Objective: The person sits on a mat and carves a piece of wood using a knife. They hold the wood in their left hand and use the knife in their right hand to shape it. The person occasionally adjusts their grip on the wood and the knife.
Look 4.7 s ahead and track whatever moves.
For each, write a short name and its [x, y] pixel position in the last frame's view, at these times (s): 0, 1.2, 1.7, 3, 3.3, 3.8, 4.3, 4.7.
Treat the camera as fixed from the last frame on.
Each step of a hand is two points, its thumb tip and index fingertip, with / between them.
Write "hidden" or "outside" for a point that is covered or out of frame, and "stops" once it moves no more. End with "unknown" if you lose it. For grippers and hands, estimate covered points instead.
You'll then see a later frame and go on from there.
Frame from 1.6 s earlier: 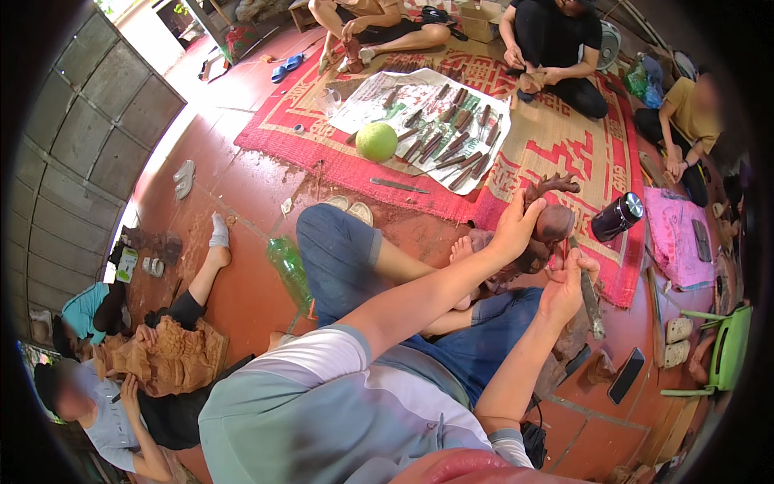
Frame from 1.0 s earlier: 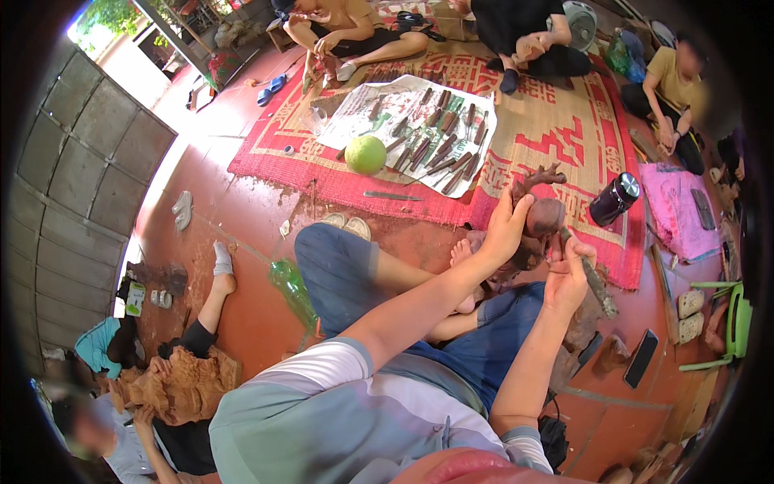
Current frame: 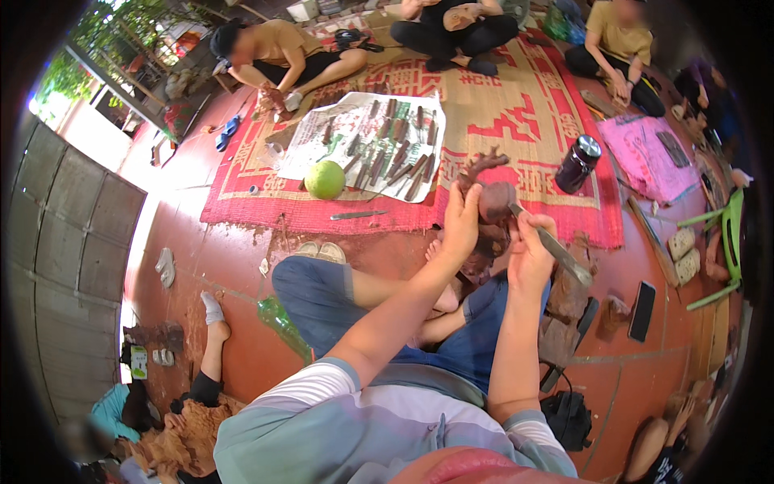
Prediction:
dark reddish-brown carved wooden statue: [487, 230] [469, 221] [470, 221] [472, 219] [489, 227] stops
flat steel carving knife: [551, 246] [551, 237] [547, 231] [546, 225] [556, 269] [556, 311] [532, 300] [547, 278]
left hand: [475, 185]/[473, 178] [460, 182]/[461, 168] [462, 180]/[463, 167] [459, 178]/[460, 165] [508, 211]/[473, 157] [450, 200]/[452, 194] [453, 293]/[453, 288] [443, 243]/[449, 244]
right hand: [526, 221]/[535, 224] [513, 213]/[520, 212] [516, 211]/[522, 209] [518, 208]/[523, 207] [535, 246]/[539, 245] [534, 286]/[535, 280] [507, 281]/[509, 275] [515, 245]/[521, 244]

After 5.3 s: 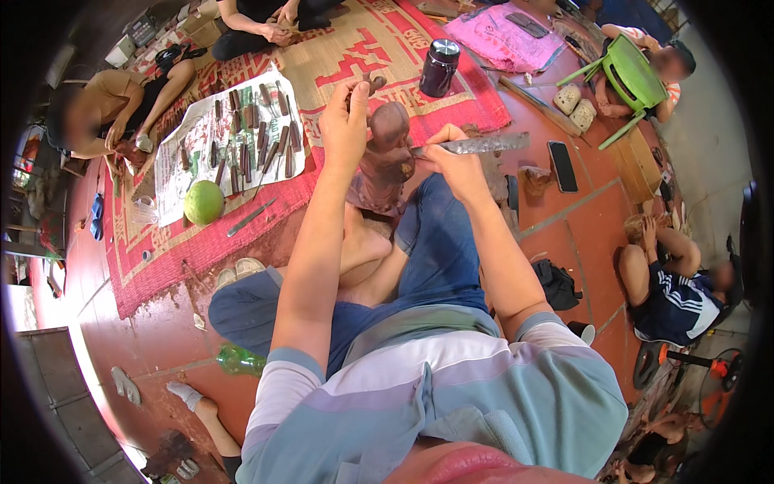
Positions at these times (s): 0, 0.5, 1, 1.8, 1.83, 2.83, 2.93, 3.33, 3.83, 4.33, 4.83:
dark reddish-brown carved wooden statue: [385, 155] [386, 154] [386, 157] [382, 160] [383, 159] [381, 152] [380, 148] [376, 149] [370, 148] [382, 151] [390, 157]
flat steel carving knife: [472, 145] [458, 151] [468, 144] [457, 160] [457, 161] [451, 160] [440, 168] [449, 154] [444, 151] [446, 168] [465, 151]
left hand: [365, 85]/[366, 87] [361, 86]/[360, 90] [358, 89]/[359, 93] [358, 93]/[355, 94] [357, 92]/[354, 94] [326, 93]/[322, 93] [325, 90]/[321, 91] [319, 86]/[314, 89] [316, 84]/[311, 88] [331, 92]/[328, 92] [345, 92]/[342, 93]
right hand: [418, 149]/[425, 148] [410, 150]/[418, 149] [416, 149]/[424, 149] [414, 153]/[421, 153] [412, 154]/[419, 154] [403, 155]/[410, 157] [401, 156]/[407, 157] [400, 153]/[403, 152] [397, 151]/[400, 149] [402, 156]/[407, 156] [414, 146]/[419, 145]

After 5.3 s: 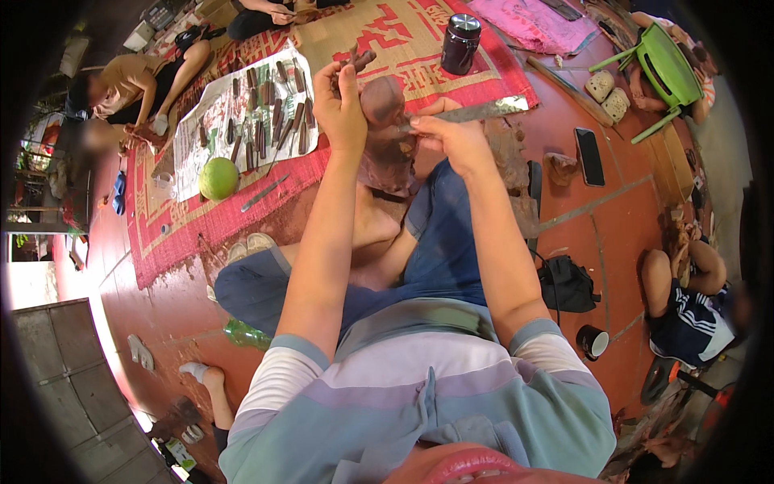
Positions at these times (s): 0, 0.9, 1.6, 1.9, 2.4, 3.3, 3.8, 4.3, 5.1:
flat steel carving knife: [469, 114] [509, 185] [505, 174] [496, 181] [486, 188] [466, 216] [373, 205] [387, 218] [436, 216]
left hand: [348, 68]/[346, 68] [386, 194]/[378, 174] [403, 220]/[397, 199] [375, 220]/[362, 225] [314, 231]/[298, 242] [326, 257]/[320, 257] [336, 217]/[342, 212] [345, 217]/[347, 210] [383, 197]/[374, 172]
right hand: [420, 118]/[426, 114] [476, 173]/[481, 172] [478, 175]/[476, 165] [472, 182]/[469, 170] [462, 183]/[460, 177] [449, 212]/[452, 213] [373, 201]/[360, 187] [385, 211]/[365, 206] [423, 215]/[426, 209]

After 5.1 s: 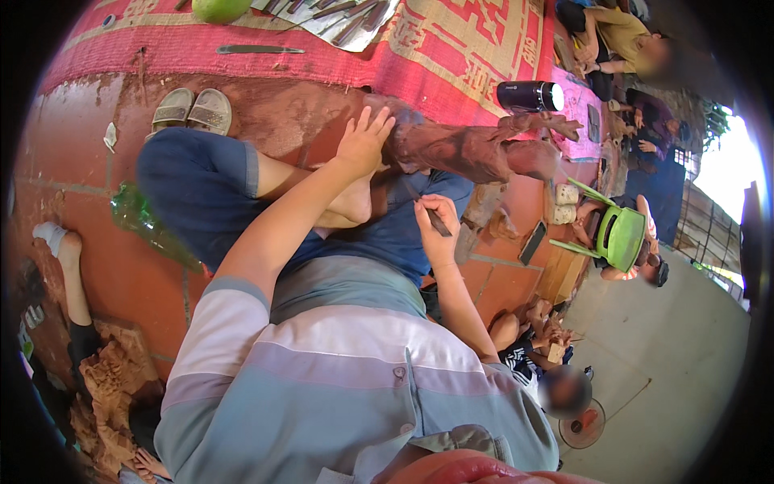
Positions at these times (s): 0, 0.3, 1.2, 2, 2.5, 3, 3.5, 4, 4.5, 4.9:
flat steel carving knife: [429, 214] [404, 178] [403, 188] [401, 174] [400, 188] [394, 177] [395, 182] [397, 191] [402, 172] [399, 181]
left hand: [376, 148]/[387, 120] [358, 197]/[369, 177] [356, 158]/[360, 150] [379, 172]/[387, 180] [390, 173]/[392, 180] [386, 167]/[388, 173] [384, 169]/[386, 177] [387, 176]/[388, 184] [386, 170]/[391, 175] [387, 173]/[391, 183]
right hand: [418, 204]/[424, 202] [393, 165]/[397, 155] [394, 169]/[394, 157] [391, 161]/[389, 148] [389, 171]/[388, 156] [385, 164]/[387, 149] [382, 169]/[382, 151] [387, 172]/[385, 159] [387, 161]/[384, 151] [385, 169]/[382, 159]

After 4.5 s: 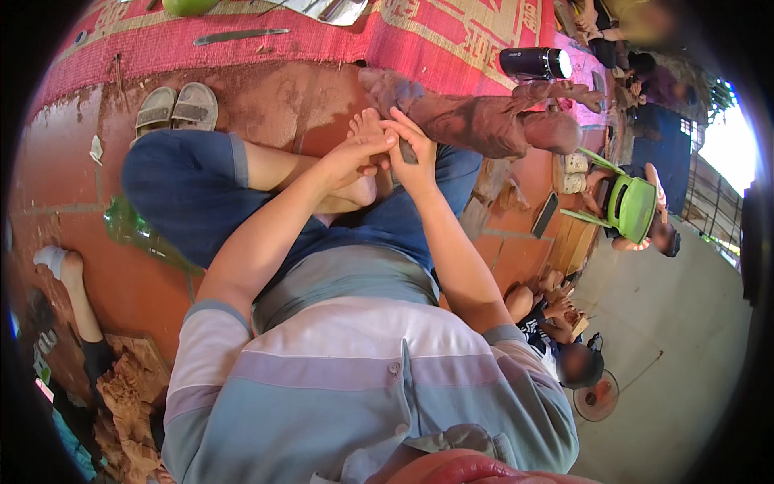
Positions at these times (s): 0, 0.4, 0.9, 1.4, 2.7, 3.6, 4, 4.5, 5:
dark reddish-brown carved wooden statue: [474, 122] [474, 122] [474, 122] [474, 122] [474, 122] [474, 122] [474, 122] [474, 122] [536, 163]
flat steel carving knife: [406, 150] [404, 160] [405, 154] [398, 168] [405, 162] [416, 184] [461, 185] [462, 167] [448, 175]
left hand: [389, 149]/[395, 153] [390, 152]/[395, 162] [387, 147]/[392, 155] [383, 150]/[389, 155] [385, 152]/[391, 161] [381, 155]/[385, 164] [371, 126]/[385, 98] [362, 146]/[373, 141] [570, 143]/[588, 133]
right hand: [390, 139]/[385, 129] [388, 148]/[384, 138] [387, 144]/[382, 133] [382, 147]/[381, 136] [385, 151]/[383, 143] [402, 171]/[396, 164] [457, 178]/[450, 171] [473, 170]/[465, 160] [445, 171]/[449, 171]

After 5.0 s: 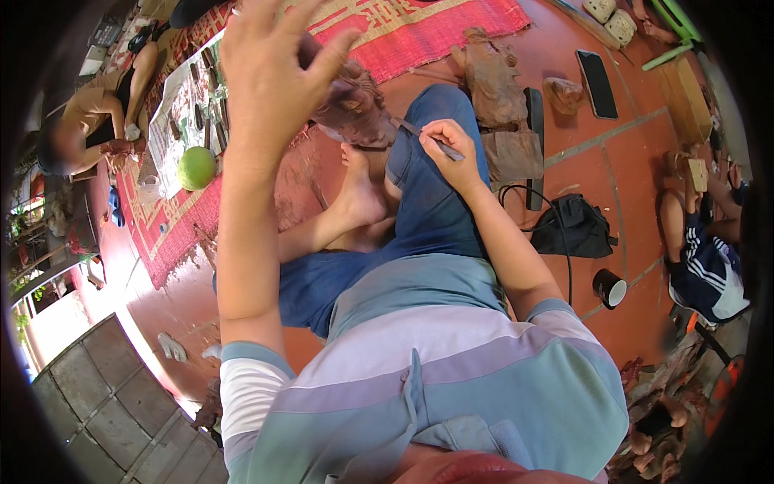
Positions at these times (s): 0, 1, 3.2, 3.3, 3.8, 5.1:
dark reddish-brown carved wooden statue: [339, 92] [283, 125] [315, 66] [303, 66] [298, 69] [272, 117]
flat steel carving knife: [431, 140] [423, 169] [408, 140] [405, 137] [406, 123] [396, 148]
left hand: [340, 33]/[332, 5] [233, 89]/[224, 77] outside outside/[255, 0] [258, 5]/[253, 5] [177, 90]/[182, 92]
right hand: [423, 140]/[427, 136] [408, 164]/[411, 158] [393, 133]/[397, 131] [386, 132]/[391, 129] [391, 122]/[391, 121] [383, 146]/[374, 127]

